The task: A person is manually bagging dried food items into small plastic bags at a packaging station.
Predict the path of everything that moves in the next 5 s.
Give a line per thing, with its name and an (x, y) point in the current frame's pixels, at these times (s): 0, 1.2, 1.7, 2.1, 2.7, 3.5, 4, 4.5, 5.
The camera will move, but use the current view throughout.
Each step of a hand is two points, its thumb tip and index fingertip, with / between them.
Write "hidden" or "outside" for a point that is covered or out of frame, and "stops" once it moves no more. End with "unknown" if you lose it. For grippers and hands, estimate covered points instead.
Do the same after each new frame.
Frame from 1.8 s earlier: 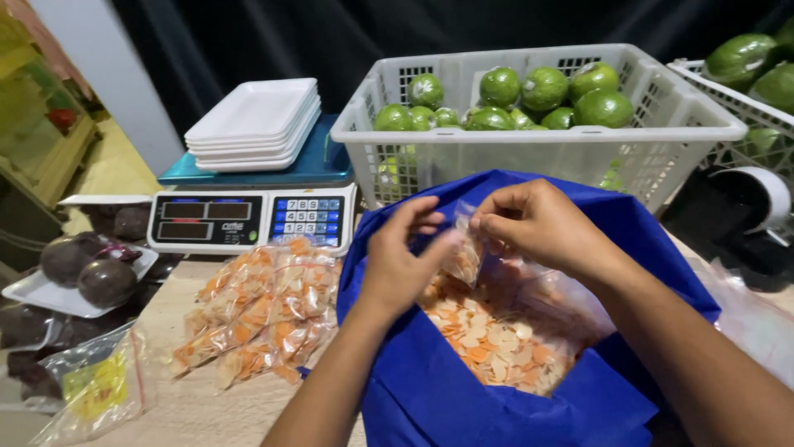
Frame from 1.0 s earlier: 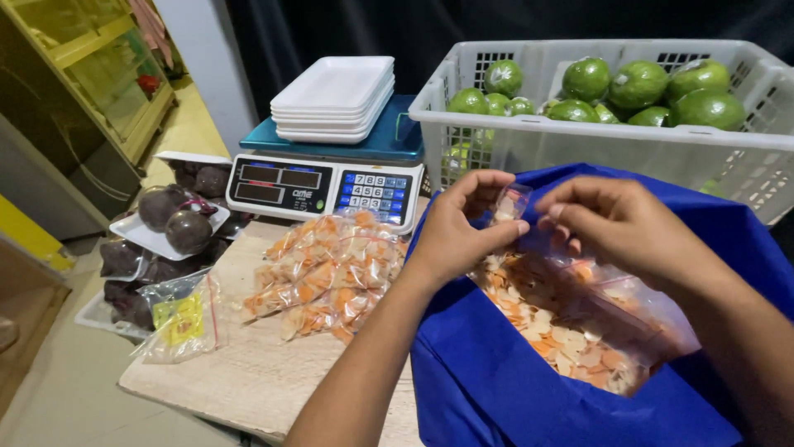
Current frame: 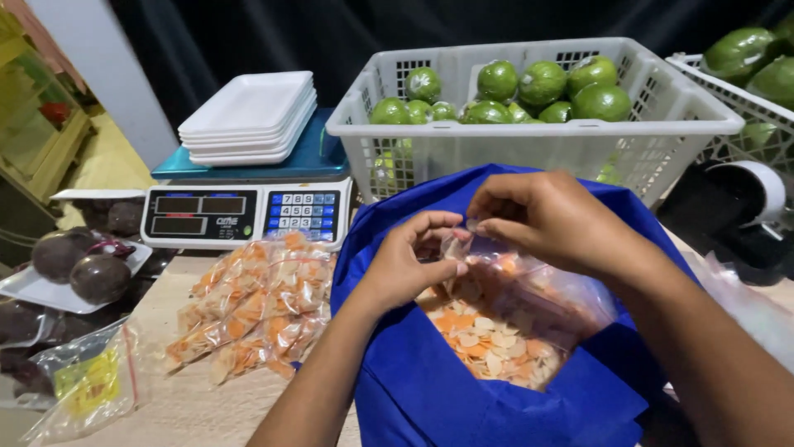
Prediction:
small clear zip bag of dried chips: (453, 255) (446, 253) (433, 243) (455, 265) (460, 266) (380, 226) (205, 261) (216, 299) (222, 305)
left hand: (466, 269)/(462, 218) (461, 263)/(453, 208) (446, 248)/(435, 197) (466, 273)/(463, 217) (470, 276)/(467, 219) (396, 208)/(391, 178) (232, 225)/(232, 210) (263, 268)/(251, 246) (256, 240)/(246, 246)
right hand: (482, 234)/(472, 226) (476, 237)/(477, 237) (468, 323)/(465, 313) (475, 230)/(468, 228) (487, 228)/(445, 228) (504, 196)/(476, 181) (512, 187)/(486, 169) (519, 187)/(491, 167) (497, 234)/(486, 230)

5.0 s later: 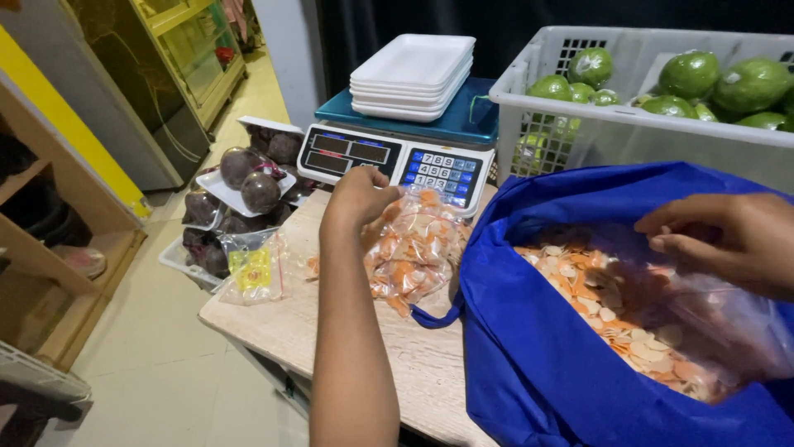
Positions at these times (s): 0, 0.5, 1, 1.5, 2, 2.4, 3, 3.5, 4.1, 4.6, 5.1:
small clear zip bag of dried chips: (372, 236) (375, 251) (378, 266) stops
small clear zip bag: hidden hidden hidden (617, 258) (603, 255) (604, 247) (591, 236) (579, 216) (588, 227) (619, 264) (623, 267)
left hand: (400, 189)/(389, 193) (453, 139)/(447, 154) (593, 276)/(596, 273) (589, 255)/(594, 250) (599, 239)/(594, 241) (583, 247)/(588, 246) (612, 261)/(596, 208) (602, 234)/(576, 193) (605, 246)/(594, 193) (635, 288)/(633, 230) (639, 292)/(638, 234)
right hand: (655, 242)/(640, 235) (663, 258)/(652, 270) (621, 269)/(615, 260) (641, 250)/(631, 257) (610, 243)/(627, 243) (627, 227)/(634, 239) (617, 225)/(615, 241) (563, 297)/(566, 293) (635, 278)/(620, 277) (657, 262)/(653, 268) (647, 251)/(641, 255)

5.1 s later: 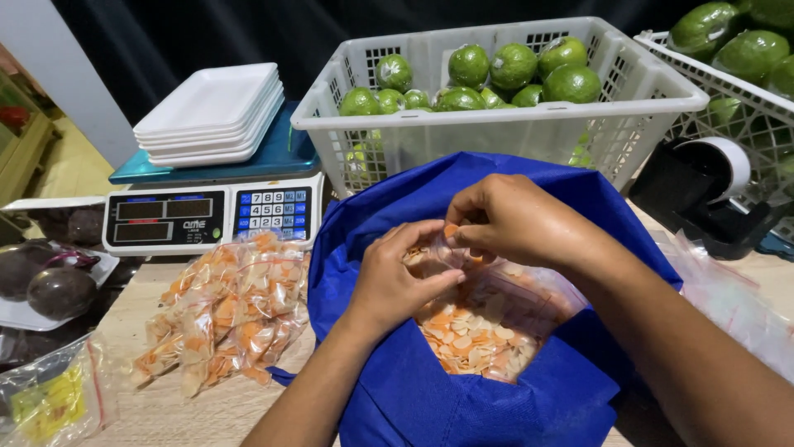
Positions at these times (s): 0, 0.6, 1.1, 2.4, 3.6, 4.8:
small clear zip bag: (444, 257) (445, 257) (442, 258) (413, 240) (426, 255) (430, 257)
left hand: (464, 275)/(446, 224) (464, 273)/(445, 227) (461, 273)/(444, 227) (432, 245)/(410, 200) (445, 254)/(423, 212) (448, 262)/(430, 215)
right hand: (456, 238)/(454, 242) (456, 233)/(447, 233) (452, 223)/(445, 228) (449, 242)/(446, 243) (444, 222)/(439, 220) (439, 222)/(433, 220)

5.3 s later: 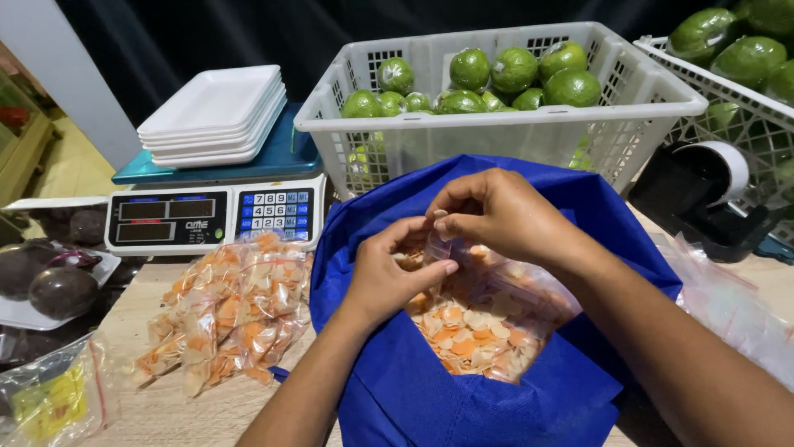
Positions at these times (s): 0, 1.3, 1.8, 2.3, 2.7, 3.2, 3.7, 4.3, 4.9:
small clear zip bag: (437, 261) (434, 260) (402, 241) (404, 243) (423, 251) (429, 259) stops
left hand: (458, 266)/(441, 221) (458, 269)/(442, 224) (426, 235)/(406, 203) (426, 235)/(407, 204) (439, 255)/(424, 212) (452, 262)/(436, 216) stops
right hand: (439, 231)/(431, 223) (445, 230)/(433, 226) (444, 288)/(446, 279) (434, 314)/(442, 298) (447, 231)/(439, 227) (440, 224)/(434, 221) (440, 229)/(434, 220) (437, 229)/(429, 220) (441, 224)/(431, 218)

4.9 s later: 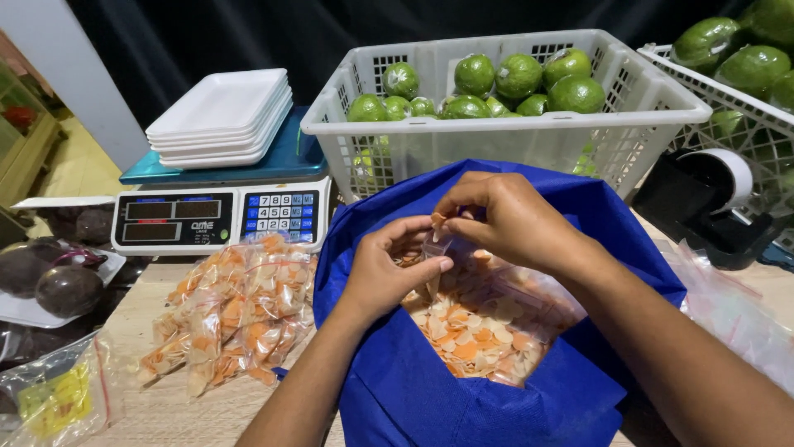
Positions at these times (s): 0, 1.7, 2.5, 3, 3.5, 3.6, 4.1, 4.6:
left hand: (455, 267)/(439, 221) (443, 265)/(431, 221) (442, 267)/(431, 222) (439, 272)/(428, 228) (438, 265)/(427, 223) stops

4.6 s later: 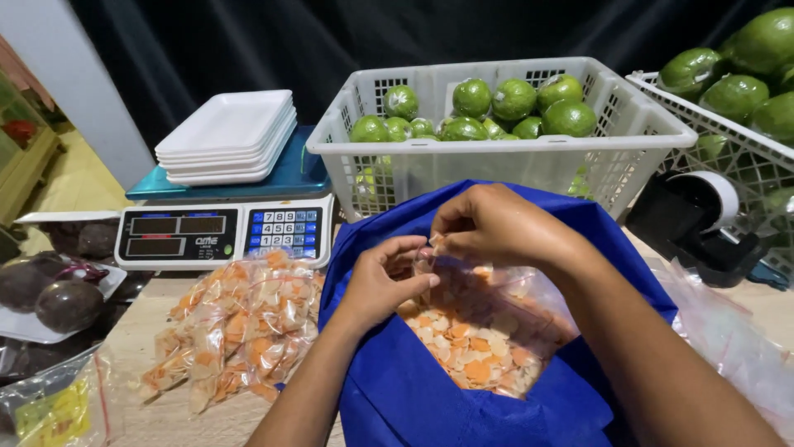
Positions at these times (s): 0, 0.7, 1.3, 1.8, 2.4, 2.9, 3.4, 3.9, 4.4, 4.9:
left hand: (437, 281)/(425, 239) (440, 285)/(430, 239) (439, 285)/(430, 241) (438, 287)/(429, 242) (437, 280)/(429, 238) (436, 281)/(427, 237) (434, 290)/(426, 239) (425, 270)/(418, 245) (426, 271)/(418, 246) (432, 287)/(428, 259)
right hand: (443, 250)/(441, 253) (435, 247)/(422, 247) (430, 249)/(421, 256) (431, 254)/(420, 253) (431, 260)/(416, 258) (434, 248)/(417, 240) (431, 277)/(426, 281) (445, 263)/(443, 259) (445, 314)/(436, 300) (423, 254)/(415, 247)

